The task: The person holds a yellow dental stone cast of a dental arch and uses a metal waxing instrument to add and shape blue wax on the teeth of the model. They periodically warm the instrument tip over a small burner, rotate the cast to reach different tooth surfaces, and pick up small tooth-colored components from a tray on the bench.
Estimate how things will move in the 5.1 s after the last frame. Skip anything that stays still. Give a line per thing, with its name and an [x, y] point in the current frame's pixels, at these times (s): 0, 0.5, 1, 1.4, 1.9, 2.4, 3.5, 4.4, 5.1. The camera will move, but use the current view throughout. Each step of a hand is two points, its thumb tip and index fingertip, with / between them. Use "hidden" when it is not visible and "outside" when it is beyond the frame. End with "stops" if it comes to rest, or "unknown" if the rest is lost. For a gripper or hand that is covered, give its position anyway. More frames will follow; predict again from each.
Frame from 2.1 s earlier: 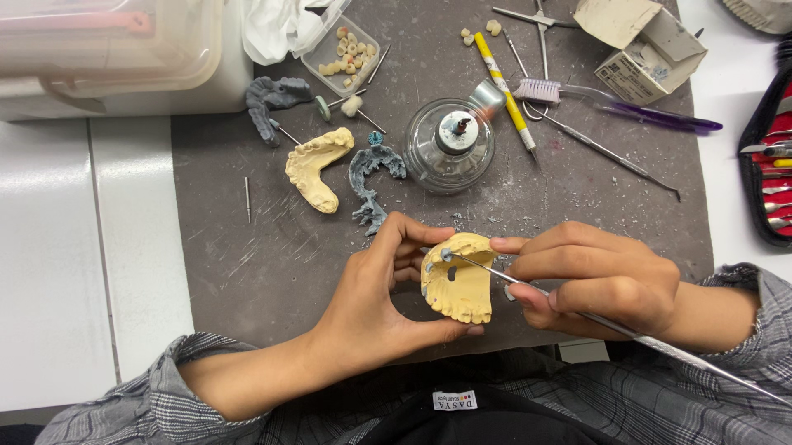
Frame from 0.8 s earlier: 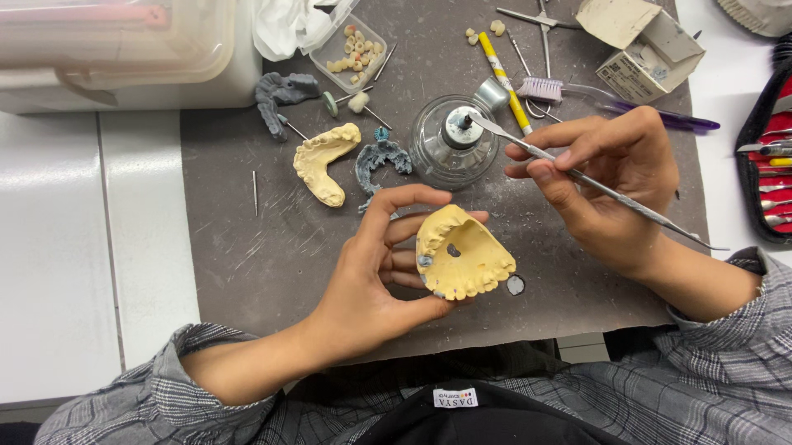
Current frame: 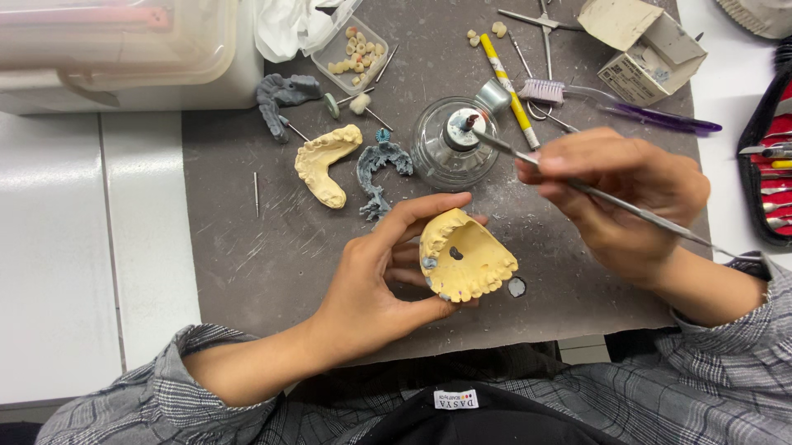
yellow dental cast with blue wax: [465, 257] [472, 255] [476, 254] [480, 254] [481, 254] [481, 256] hidden [470, 253] [471, 255]
double-ended metal waxing instrument: [601, 195] [615, 271] [617, 268] [616, 273] [618, 275] [618, 277] [606, 272] stops
left hand: [465, 305]/[463, 196] [466, 299]/[481, 203] unknown
right hand: [546, 191]/[554, 162] [523, 262]/[557, 270] [519, 262]/[554, 265] [517, 265]/[553, 267] [519, 265]/[554, 271] [523, 261]/[555, 273] [511, 257]/[546, 269] [509, 258]/[543, 260] [514, 257]/[547, 269]

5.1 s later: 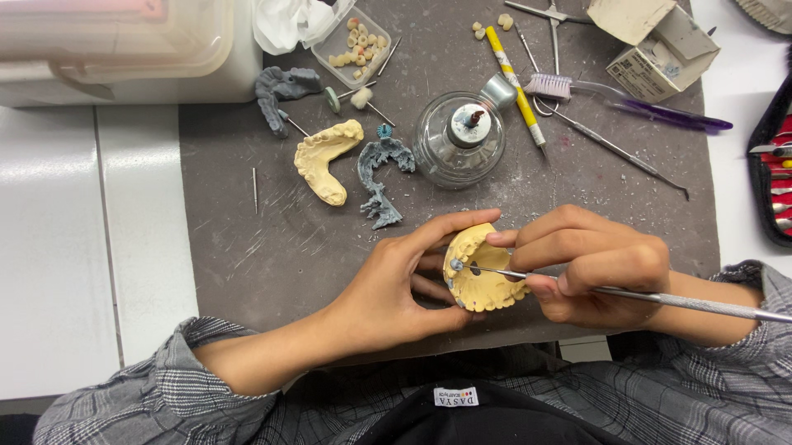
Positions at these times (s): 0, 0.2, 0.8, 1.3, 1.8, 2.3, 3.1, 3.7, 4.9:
yellow dental cast with blue wax: [480, 269] [481, 269] [481, 270] [464, 275] [477, 289] [492, 304] [493, 304] [498, 299] [419, 280]
double-ended metal waxing instrument: [641, 295] [641, 294] [643, 289] [644, 270] [681, 298] [701, 292] [659, 262] [680, 247] [502, 206]
left hand: [471, 318]/[493, 211] [470, 318]/[493, 211] [471, 320]/[493, 212] [439, 323]/[483, 220] [440, 328]/[502, 231] [444, 319]/[523, 253] [445, 313]/[516, 256] [460, 318]/[513, 247] [457, 302]/[468, 219]
right hand: [529, 273]/[567, 287] [531, 274]/[564, 292] [539, 276]/[573, 286] [574, 258]/[626, 239] [605, 296]/[652, 279] [626, 298]/[636, 282] [671, 287]/[594, 260] [717, 243]/[663, 188] [531, 151]/[539, 101]

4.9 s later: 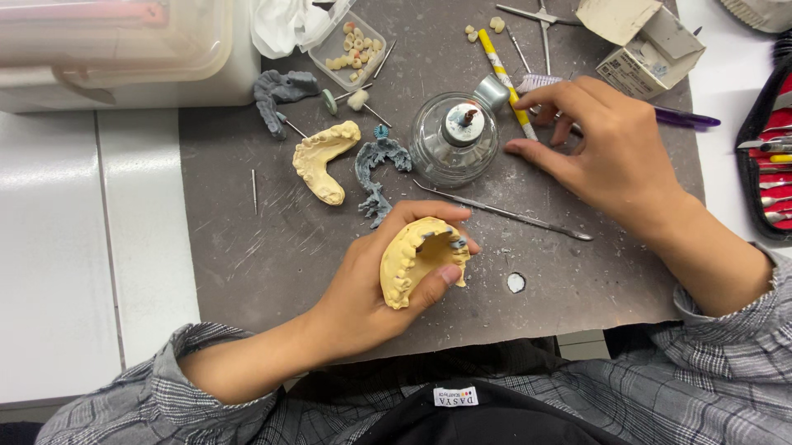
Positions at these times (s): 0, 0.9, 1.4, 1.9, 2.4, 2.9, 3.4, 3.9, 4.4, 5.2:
yellow dental cast with blue wax: [422, 257] [426, 252] [442, 246] [440, 249] stops
yellow-handled scalpel: [509, 89] [578, 279] [595, 261] [588, 269] [592, 269] [590, 266] [595, 272] [591, 274] [595, 275] [601, 285]
left hand: [454, 274]/[463, 205] [449, 266]/[469, 225] [460, 255]/[482, 221] [460, 255]/[481, 228] [460, 256]/[480, 234] [464, 251]/[483, 236] [466, 252]/[490, 233] [463, 240]/[496, 237] [464, 240]/[498, 242] [467, 242]/[496, 254]
right hand: [518, 150]/[524, 106] [523, 283]/[544, 266] [534, 263]/[552, 248] [526, 265]/[551, 251] [532, 268]/[554, 255] [530, 270]/[554, 253] [535, 270]/[560, 256] [539, 268]/[563, 253] [541, 272]/[565, 253] [543, 281]/[568, 264]

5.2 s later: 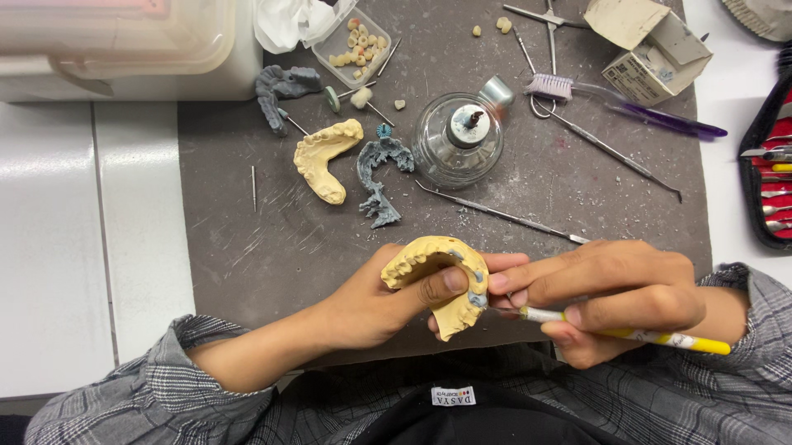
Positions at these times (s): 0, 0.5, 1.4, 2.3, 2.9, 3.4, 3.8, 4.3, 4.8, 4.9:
yellow-handled scalpel: [613, 328] [606, 337] [587, 336] [583, 336] [583, 338] [584, 339] [586, 337] stops
left hand: [466, 273]/[497, 281] [459, 272]/[508, 263] [467, 264]/[492, 287] [467, 267]/[494, 290] [466, 269]/[494, 291] [464, 270]/[492, 292] [465, 266]/[494, 287] stops
right hand: [548, 320]/[576, 304] [541, 330]/[574, 315] [530, 318]/[531, 298] [541, 316]/[518, 301] [539, 322]/[517, 307] [537, 320]/[518, 306] [548, 310]/[522, 298] stops

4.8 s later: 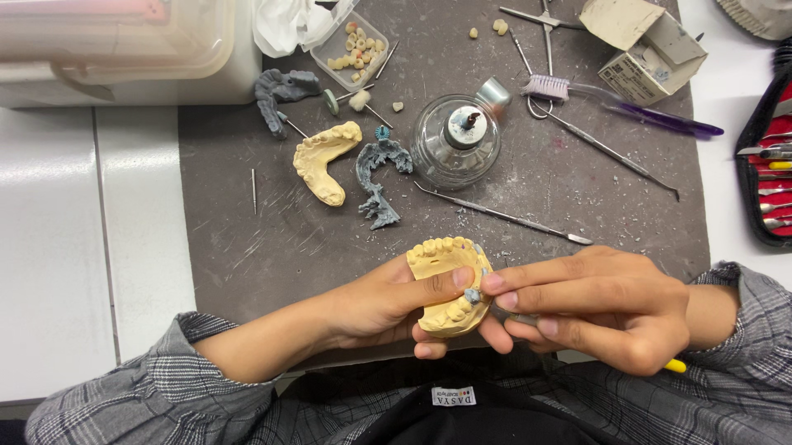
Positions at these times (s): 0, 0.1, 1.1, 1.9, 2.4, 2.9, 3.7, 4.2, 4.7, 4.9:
yellow dental cast with blue wax: [450, 286] [452, 288] [452, 299] [477, 292] [477, 283] [469, 295] [470, 296] [466, 298] [463, 298] [464, 304]
yellow-handled scalpel: [584, 337] [589, 341] [599, 351] [642, 344] [635, 352] [621, 348] [612, 355] [625, 357] [616, 357] [621, 362]
left hand: [468, 267]/[495, 292] [470, 268]/[498, 292] [467, 287]/[493, 310] [489, 332]/[505, 260] [507, 325]/[512, 266] [495, 328]/[503, 278] [497, 329]/[503, 277] [497, 329]/[503, 281] stops
right hand: [544, 320]/[523, 302] [545, 322]/[526, 304] [528, 337]/[529, 312] [576, 325]/[611, 308] [577, 340]/[554, 308] [559, 343]/[545, 317] [559, 338]/[538, 314] [554, 340]/[540, 321] [552, 338]/[535, 312] [547, 347]/[550, 334]

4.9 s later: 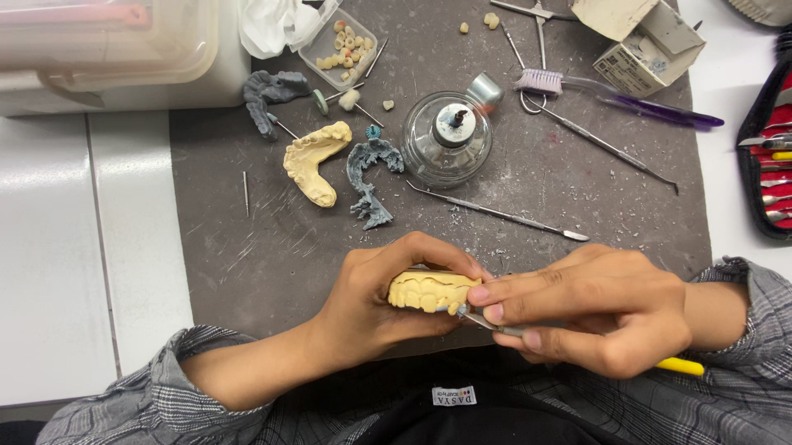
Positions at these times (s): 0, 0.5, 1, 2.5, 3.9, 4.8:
yellow dental cast with blue wax: [432, 290] [432, 294] [430, 285] [444, 277] [445, 295] [454, 296]
yellow-handled scalpel: [585, 344] [578, 358] [564, 353] [590, 350] [585, 360] [589, 359]
left hand: [463, 318]/[467, 270] [463, 324]/[459, 270] [464, 318]/[457, 267] [470, 316]/[472, 249] [435, 317]/[483, 271] [443, 309]/[492, 276]
right hand: [514, 332]/[513, 317] [522, 326]/[517, 313] [523, 324]/[502, 308] [521, 317]/[511, 298] [523, 348]/[557, 340] [526, 333]/[573, 340]

